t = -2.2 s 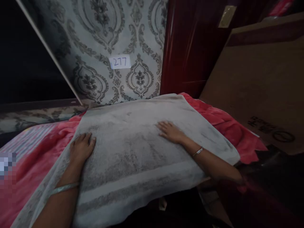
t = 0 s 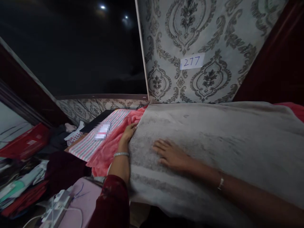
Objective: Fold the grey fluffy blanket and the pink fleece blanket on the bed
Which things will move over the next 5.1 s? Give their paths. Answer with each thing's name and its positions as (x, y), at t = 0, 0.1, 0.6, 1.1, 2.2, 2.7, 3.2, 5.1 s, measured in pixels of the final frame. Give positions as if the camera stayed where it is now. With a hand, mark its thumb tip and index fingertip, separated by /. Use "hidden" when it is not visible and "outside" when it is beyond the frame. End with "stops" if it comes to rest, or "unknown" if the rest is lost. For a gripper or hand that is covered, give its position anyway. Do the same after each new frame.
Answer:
grey fluffy blanket: (209, 146) (209, 146) (209, 146) (209, 146) (209, 146) (203, 148) (200, 149) (199, 148)
right hand: (158, 161)/(152, 148) (144, 165)/(138, 151) (150, 131)/(148, 124) (147, 125)/(146, 119) (243, 132)/(245, 128) outside outside outside

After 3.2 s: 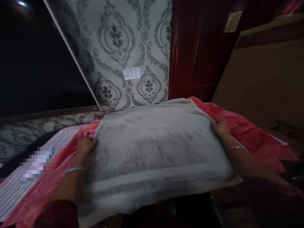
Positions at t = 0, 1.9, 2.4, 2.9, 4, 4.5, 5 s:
grey fluffy blanket: (154, 144) (153, 143) (151, 142) (150, 145) (155, 142) (156, 149) (160, 136)
left hand: (98, 138)/(93, 141) (92, 137)/(92, 133) (92, 138)/(94, 136) unknown
right hand: (212, 122)/(213, 123) (210, 120)/(210, 117) (212, 118)/(211, 116) (214, 119)/(213, 115) (202, 120)/(200, 120) (269, 96)/(264, 92) (240, 72)/(236, 71)

